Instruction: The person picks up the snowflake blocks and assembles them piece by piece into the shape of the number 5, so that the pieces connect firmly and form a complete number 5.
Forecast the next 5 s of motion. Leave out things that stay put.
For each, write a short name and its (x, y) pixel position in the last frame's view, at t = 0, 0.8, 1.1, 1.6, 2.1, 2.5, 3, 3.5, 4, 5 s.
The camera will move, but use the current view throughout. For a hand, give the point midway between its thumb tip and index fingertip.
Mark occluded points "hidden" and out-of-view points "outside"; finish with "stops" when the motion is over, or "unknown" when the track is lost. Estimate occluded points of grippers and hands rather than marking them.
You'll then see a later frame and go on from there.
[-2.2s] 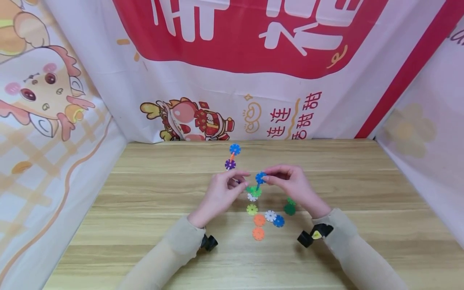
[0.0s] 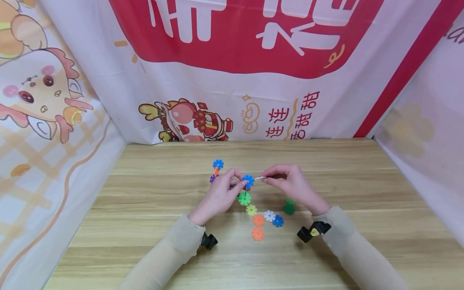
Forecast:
multicolored snowflake block chain: (244, 198) (244, 205) stops
white snowflake block: (260, 178) (257, 183) (257, 187) (259, 182) (258, 183) (259, 184) (260, 184) (259, 184) (259, 185) (260, 188)
light green snowflake block: (290, 201) (290, 201) (290, 201) (290, 201) (290, 201) (292, 199) (292, 199) (291, 197) (282, 191) (269, 184)
left hand: (241, 181) (245, 185) (246, 187) (246, 184) (245, 185) (246, 186) stops
right hand: (258, 178) (257, 183) (257, 185) (261, 179) (286, 193) (287, 197) (287, 198) (286, 196) (278, 188) (265, 181)

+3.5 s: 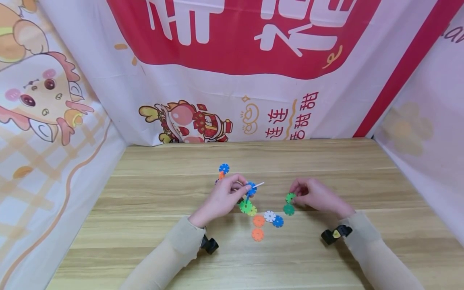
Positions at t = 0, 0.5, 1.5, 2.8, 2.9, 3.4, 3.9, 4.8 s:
multicolored snowflake block chain: (246, 206) (245, 207) (246, 208) (251, 217) (250, 218) (246, 219) (243, 219) (241, 218)
white snowflake block: (259, 184) (259, 185) (260, 188) (254, 193) (253, 193) (250, 192) stops
light green snowflake block: (291, 197) (281, 191) (268, 185) (259, 184) (258, 185) (256, 185) stops
right hand: (286, 196) (277, 189) (265, 181) (257, 182) (257, 182) (269, 181) (282, 203) (279, 201)

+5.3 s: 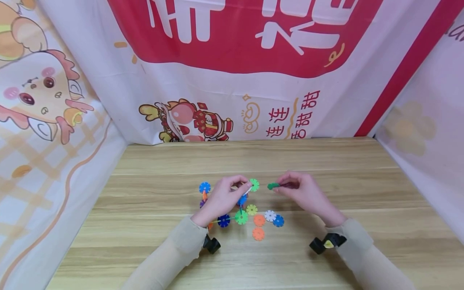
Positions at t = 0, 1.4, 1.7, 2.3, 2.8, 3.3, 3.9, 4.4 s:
dark green snowflake block: (273, 185) (260, 182) (256, 181) stops
yellow snowflake block: (252, 209) (252, 209) (252, 209) (252, 210) (256, 199) (267, 182) (267, 177) (266, 178)
right hand: (271, 187) (256, 183) (252, 194) (247, 209) (252, 198) (265, 180) (266, 174) (265, 173)

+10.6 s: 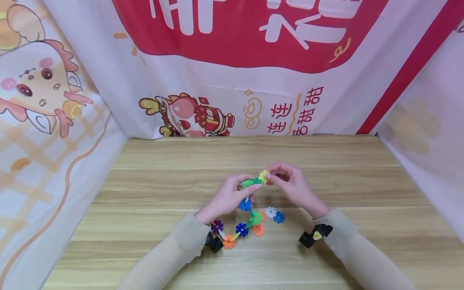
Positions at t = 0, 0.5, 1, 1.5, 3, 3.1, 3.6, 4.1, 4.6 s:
white snowflake block: (246, 199) (249, 196) (242, 198) (237, 194) (237, 201) stops
light green snowflake block: (247, 184) (247, 181) (241, 189) (233, 185) (235, 192) stops
dark green snowflake block: (256, 180) (254, 177) (245, 182) (236, 177) (240, 184) stops
yellow snowflake block: (264, 176) (261, 171) (250, 172) (240, 167) (246, 175) stops
white snowflake block: (270, 212) (270, 212) (270, 212) (271, 211) (254, 170) stops
left hand: (257, 184) (255, 179) (246, 172) (236, 167) (242, 171) stops
right hand: (262, 175) (260, 170) (259, 169) (263, 210) (254, 169) stops

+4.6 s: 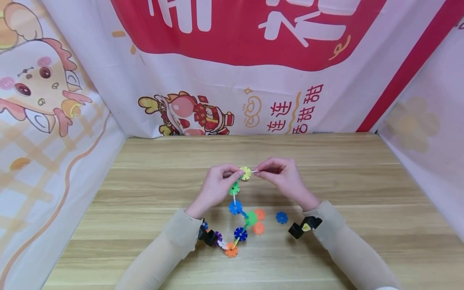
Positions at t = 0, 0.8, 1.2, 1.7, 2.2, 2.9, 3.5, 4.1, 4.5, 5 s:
multicolored snowflake block chain: (250, 219) (251, 209) (252, 210) (252, 211) (254, 212) (251, 215) (250, 217) (244, 216) stops
white snowflake block: (234, 199) (232, 193) (234, 194) (234, 195) (235, 196) (232, 198) (233, 199) (223, 203) stops
light green snowflake block: (234, 189) (230, 184) (231, 185) (231, 185) (233, 186) (232, 189) (233, 190) (220, 195) (222, 191) (224, 192)
yellow snowflake block: (245, 173) (239, 166) (239, 167) (239, 168) (241, 169) (238, 169) (239, 171) (228, 179) (229, 174) (230, 174)
white snowflake block: (254, 171) (248, 163) (247, 163) (249, 164) (250, 165) (248, 169) (247, 171) (236, 171) stops
orange snowflake block: (260, 214) (260, 214) (260, 214) (263, 177) (262, 164) (258, 168) (257, 168) (242, 166) (241, 161) (241, 161)
left hand: (241, 173) (234, 166) (233, 167) (235, 168) (236, 169) (243, 172) (245, 171) (235, 165) (234, 160) (235, 160)
right hand: (253, 171) (254, 200) (255, 214) (259, 177) (260, 160) (255, 165) (254, 166) (254, 186) (251, 227) (252, 226)

